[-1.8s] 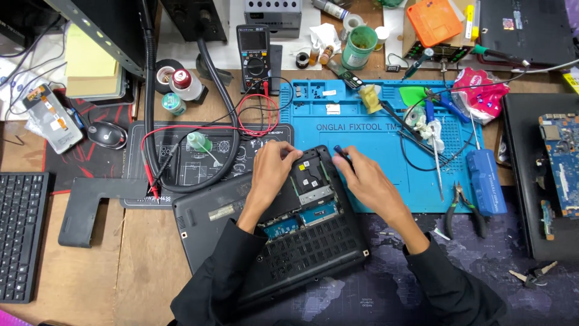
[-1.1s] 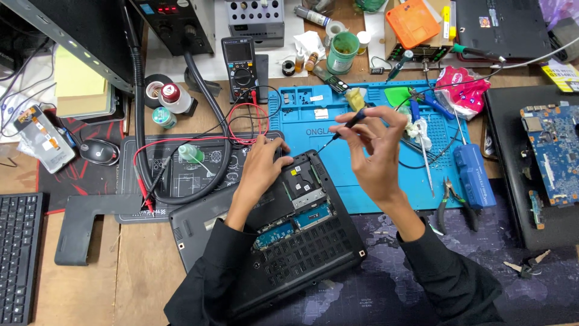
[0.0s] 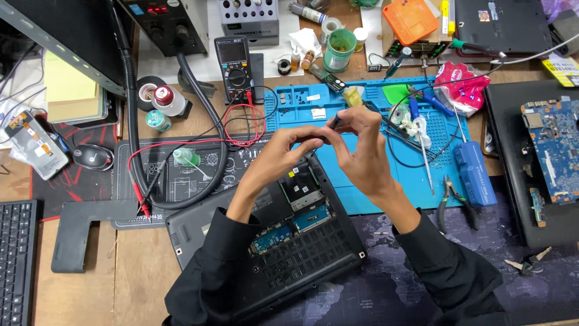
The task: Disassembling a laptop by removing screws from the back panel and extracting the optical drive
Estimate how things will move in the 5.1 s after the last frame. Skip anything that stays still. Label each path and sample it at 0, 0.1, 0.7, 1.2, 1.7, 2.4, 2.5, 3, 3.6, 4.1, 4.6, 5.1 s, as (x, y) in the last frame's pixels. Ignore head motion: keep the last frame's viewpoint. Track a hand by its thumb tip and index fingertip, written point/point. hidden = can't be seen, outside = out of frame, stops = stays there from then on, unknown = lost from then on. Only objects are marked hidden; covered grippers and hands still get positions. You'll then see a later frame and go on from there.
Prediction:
dark-handled screwdriver: (330, 127) (329, 126) (321, 129) (330, 128) (327, 133) (328, 133) (331, 129) (325, 132) (356, 127) (325, 146) (312, 121) (295, 105)
left hand: (323, 141)/(335, 135) (323, 141)/(332, 136) (323, 137)/(327, 133) (338, 141)/(337, 122) (335, 142)/(337, 128) (335, 145)/(330, 137) (333, 142)/(338, 135) (329, 141)/(319, 137) (317, 160)/(318, 155) (311, 146)/(317, 148) (293, 138)/(301, 135) (269, 133)/(276, 126)
right hand: (324, 129)/(342, 112) (326, 127)/(342, 112) (319, 119)/(331, 114) (331, 123)/(341, 117) (331, 128)/(336, 121) (333, 129)/(344, 120) (335, 124)/(339, 112) (324, 138)/(331, 118) (365, 120)/(396, 98) (319, 154)/(320, 143) (306, 131)/(312, 131) (296, 114)/(299, 117)

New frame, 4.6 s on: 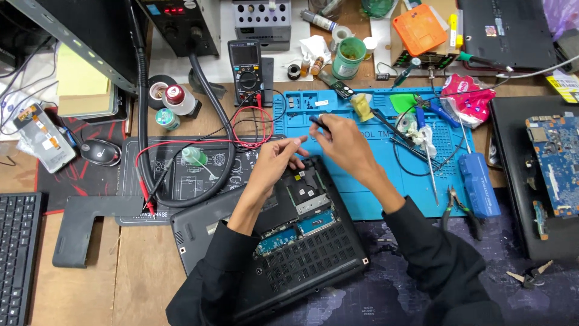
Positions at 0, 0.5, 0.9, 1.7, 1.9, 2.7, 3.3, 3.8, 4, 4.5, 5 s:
black laptop with open access bay: (270, 238) (270, 238) (270, 238) (269, 246) (271, 244) (299, 243) (327, 244) (333, 216) (341, 214) stops
dark-handled screwdriver: (319, 124) (303, 109) (320, 138) (317, 159) (320, 162) (364, 165) (396, 170) (422, 178) (432, 180) (436, 185) (443, 167)
left hand: (300, 141)/(308, 137) (276, 135)/(284, 128) (259, 157)/(261, 162) (201, 212)/(171, 213) (199, 214)/(172, 214) (225, 208)/(200, 197) (254, 202)/(231, 186) (288, 156)/(264, 143) (298, 151)/(280, 138) (303, 155)/(284, 138) (284, 143)/(287, 136)
right hand: (313, 134)/(319, 134) (303, 117)/(305, 120) (308, 149)/(313, 142) (302, 170)/(318, 152) (310, 167)/(330, 163) (357, 162)/(368, 165) (387, 171)/(397, 173) (417, 176)/(423, 181) (428, 180)/(438, 186) (426, 181)/(439, 195) (428, 172)/(445, 185)

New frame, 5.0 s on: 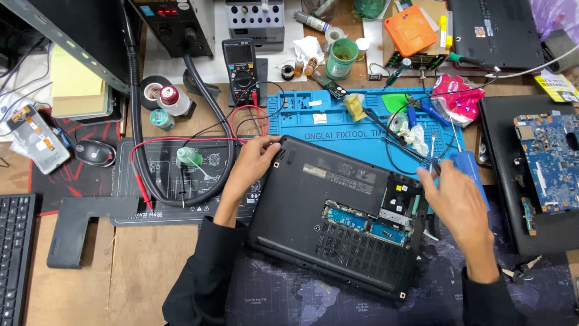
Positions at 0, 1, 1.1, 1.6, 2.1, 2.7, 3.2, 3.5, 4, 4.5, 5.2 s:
dark-handled screwdriver: (434, 167) (331, 142) (334, 151) (346, 213) (374, 229) (368, 229) stops
left hand: (278, 144)/(282, 138) (272, 165)/(277, 151) (269, 168)/(275, 154) (266, 173)/(272, 158) (264, 177)/(269, 160) (264, 175)/(267, 163) (262, 178)/(268, 163) (264, 180)/(269, 167) (264, 174)/(270, 160) stops
right hand: (421, 172)/(437, 184) (332, 143)/(340, 130) (338, 151)/(349, 139) (349, 212)/(341, 193) (377, 237)/(373, 230) (367, 237)/(363, 228) (365, 236)/(361, 228) (365, 236)/(361, 228) stops

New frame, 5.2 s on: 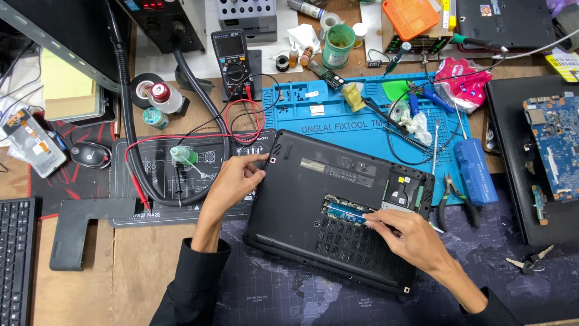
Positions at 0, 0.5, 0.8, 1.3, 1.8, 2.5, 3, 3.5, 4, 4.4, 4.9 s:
dark-handled screwdriver: (368, 220) (367, 224) (367, 222) (367, 217) (365, 222) (369, 217) (367, 215) (370, 216) (367, 214) (367, 218) (356, 218)
left hand: (261, 173)/(268, 155) (260, 174)/(270, 155) (260, 174)/(271, 155) (261, 177)/(269, 157) (260, 179)/(268, 153) (269, 174)/(267, 169) (269, 174)/(267, 169) (268, 175)/(266, 170) (268, 188)/(261, 179) (270, 187)/(263, 183) (267, 183)/(258, 183)
right hand: (370, 226)/(364, 220) (368, 229)/(362, 223) (370, 229)/(365, 222) (373, 220)/(365, 222) (370, 230)/(362, 217) (372, 226)/(367, 218) (370, 224)/(363, 216) (375, 224)/(367, 216) (374, 219)/(367, 219) (371, 227)/(367, 219) (356, 226)/(350, 215)

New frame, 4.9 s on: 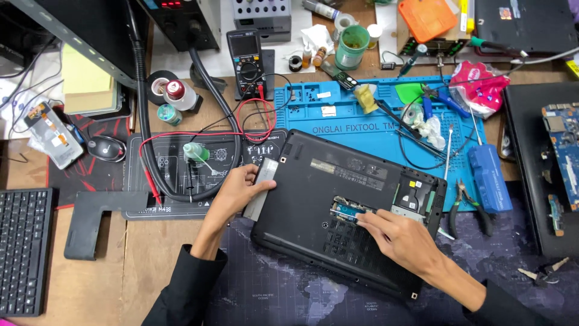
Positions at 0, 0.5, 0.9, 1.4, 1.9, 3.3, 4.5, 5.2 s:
dark-handled screwdriver: (364, 220) (391, 221) (335, 180) (287, 118) (288, 104) (277, 115) (280, 116) (292, 149)
silver optical drive: (260, 190) (254, 188) (256, 187) (258, 187) (252, 184) (252, 202) (224, 197) (268, 171)
left hand: (276, 183)/(266, 182) (255, 175)/(252, 174) (250, 185)/(243, 170) (257, 188)/(250, 179) (237, 182)/(239, 175) (249, 197)/(241, 190) (202, 190)/(198, 182) (241, 168)/(240, 164)
right hand: (364, 229)/(358, 217) (395, 232)/(393, 225) (338, 184)/(344, 191) (278, 140)/(295, 134) (283, 131)/(296, 124) (277, 137)/(285, 135) (277, 139)/(288, 133) (284, 183)/(298, 155)

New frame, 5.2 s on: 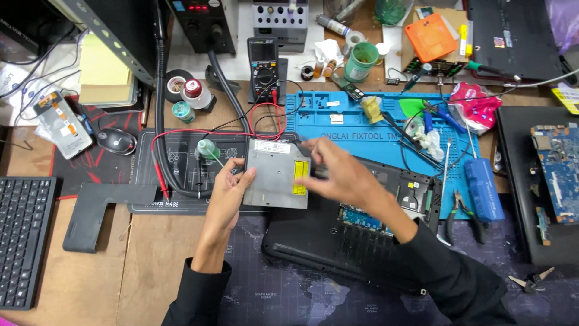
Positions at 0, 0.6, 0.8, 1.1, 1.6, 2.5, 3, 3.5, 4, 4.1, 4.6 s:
dark-handled screwdriver: (306, 152) (319, 169) (290, 165) (223, 180) (130, 200) (107, 190) (259, 146) (387, 164) (437, 179) (442, 172) (431, 162)
silver optical drive: (276, 174) (301, 174) (276, 173) (212, 189) (126, 209) (103, 207) stops
left hand: (251, 169)/(249, 165) (281, 163)/(281, 160) (256, 164)/(257, 156) (185, 180)/(189, 179) (95, 210)/(99, 203) (78, 203)/(79, 193) (211, 169)/(208, 187) (294, 172)/(283, 153) (296, 171)/(286, 145) (295, 171)/(285, 144) (287, 188)/(269, 158)
right hand: (297, 183)/(311, 158) (301, 217)/(322, 181) (277, 216)/(298, 177) (220, 233)/(233, 190) (130, 244)/(129, 192) (96, 231)/(121, 200) (257, 172)/(270, 163) (364, 176)/(390, 174) (427, 189)/(437, 190) (426, 185)/(439, 185) (421, 162)/(432, 167)

